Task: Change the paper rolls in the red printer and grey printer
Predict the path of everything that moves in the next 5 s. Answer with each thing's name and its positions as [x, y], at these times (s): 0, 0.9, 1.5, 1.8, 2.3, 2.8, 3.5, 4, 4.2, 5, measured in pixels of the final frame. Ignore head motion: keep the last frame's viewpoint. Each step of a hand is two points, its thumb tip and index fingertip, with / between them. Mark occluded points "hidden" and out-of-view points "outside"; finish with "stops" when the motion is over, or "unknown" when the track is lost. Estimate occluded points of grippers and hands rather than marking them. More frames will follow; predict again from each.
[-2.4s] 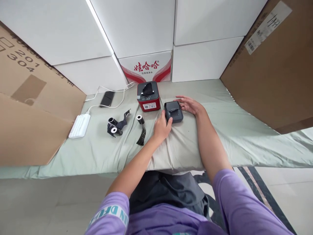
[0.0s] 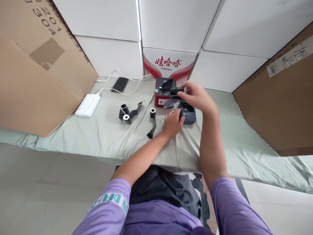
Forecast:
black marble-patterned paper roll: [178, 90] [156, 102] [188, 106] [186, 108] [186, 108] hidden hidden hidden hidden hidden
right hand: [179, 95]/[179, 92] [162, 105]/[161, 101] [191, 109]/[191, 103] [188, 110]/[186, 106] [191, 95]/[189, 92] [192, 103]/[190, 99] [189, 108]/[188, 106] [197, 101]/[195, 105] [195, 102]/[194, 105] [196, 105]/[194, 106]

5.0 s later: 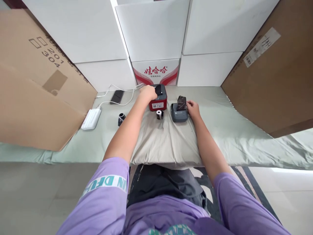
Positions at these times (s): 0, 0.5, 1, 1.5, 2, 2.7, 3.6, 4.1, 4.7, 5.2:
left hand: [154, 97]/[152, 93] [150, 99]/[147, 97] [150, 99]/[147, 98] [149, 99]/[148, 97] [150, 96]/[149, 95] [146, 96]/[152, 98] [146, 96]/[153, 97] unknown
right hand: [186, 104]/[185, 105] [187, 102]/[186, 103] [186, 102]/[185, 105] [191, 99]/[189, 100] [161, 91]/[159, 89] [157, 94]/[159, 96] [148, 90]/[158, 95] [153, 89]/[160, 94] [153, 90]/[159, 95] [153, 81]/[156, 88]

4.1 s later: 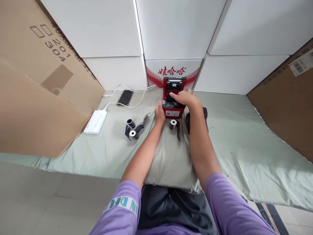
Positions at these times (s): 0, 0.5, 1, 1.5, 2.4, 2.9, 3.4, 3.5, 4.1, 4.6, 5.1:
black paper roll with white core: [173, 97] [173, 98] [174, 90] [176, 85] [173, 86] [170, 86] [171, 89] [171, 90] [171, 94] [170, 88] [172, 89]
right hand: [168, 94]/[174, 100] [168, 94]/[173, 100] [171, 85]/[172, 93] [174, 90]/[178, 84] [174, 92]/[176, 82] [170, 93]/[172, 82] [173, 91]/[174, 77] [175, 91]/[174, 77] [177, 98]/[174, 86] [171, 98]/[170, 84] [167, 101]/[164, 88]

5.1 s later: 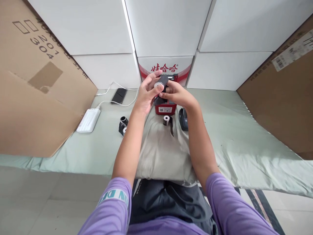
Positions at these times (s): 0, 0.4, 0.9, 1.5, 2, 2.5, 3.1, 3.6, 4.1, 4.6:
black paper roll with white core: [161, 84] [160, 85] [155, 116] [157, 120] stops
black-and-white patterned roll with wide core: [124, 121] [124, 121] [124, 121] [124, 121] [124, 121] [124, 121] [122, 120] [122, 108] [159, 91] [165, 95]
left hand: [162, 86]/[163, 71] [163, 85]/[163, 74] [158, 119]/[156, 117] [164, 124]/[162, 123] [152, 114]/[151, 111] unknown
right hand: [157, 96]/[155, 84] [160, 97]/[158, 84] [177, 90]/[179, 78] [175, 92]/[177, 80] [177, 92]/[179, 80] [174, 93]/[175, 84] [171, 94]/[171, 86] [169, 95]/[170, 87] [164, 93]/[163, 88] [170, 95]/[167, 94]

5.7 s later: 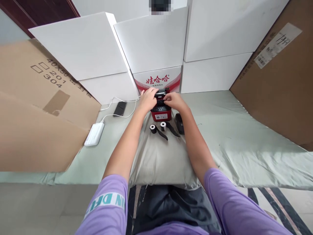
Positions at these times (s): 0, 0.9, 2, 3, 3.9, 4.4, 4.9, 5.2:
black paper roll with white core: [153, 129] [153, 129] [153, 129] [153, 129] [154, 126] [152, 125] [145, 126] [145, 127]
left hand: [153, 99]/[161, 91] [155, 107]/[161, 104] [176, 126]/[178, 123] [173, 127]/[174, 122] [158, 128]/[155, 124] [155, 125]/[152, 122] [150, 126]/[146, 124] [150, 125]/[145, 121]
right hand: [166, 103]/[163, 102] [165, 103]/[166, 102] [191, 106]/[185, 110] unknown

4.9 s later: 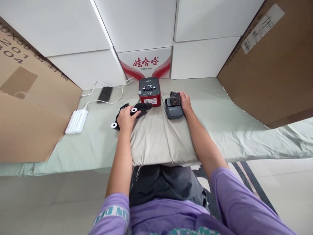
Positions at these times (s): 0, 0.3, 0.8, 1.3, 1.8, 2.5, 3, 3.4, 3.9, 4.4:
black marble-patterned paper roll: hidden hidden hidden hidden [176, 99] [176, 99] [161, 80] [139, 94] [116, 108] [114, 108]
black paper roll with white core: [134, 112] [133, 112] [131, 117] stops
left hand: [139, 111]/[134, 109] [139, 110]/[133, 107] [168, 112]/[166, 104] [168, 96]/[166, 99] [169, 102]/[172, 101] [169, 104]/[171, 100] [156, 91]/[157, 83] unknown

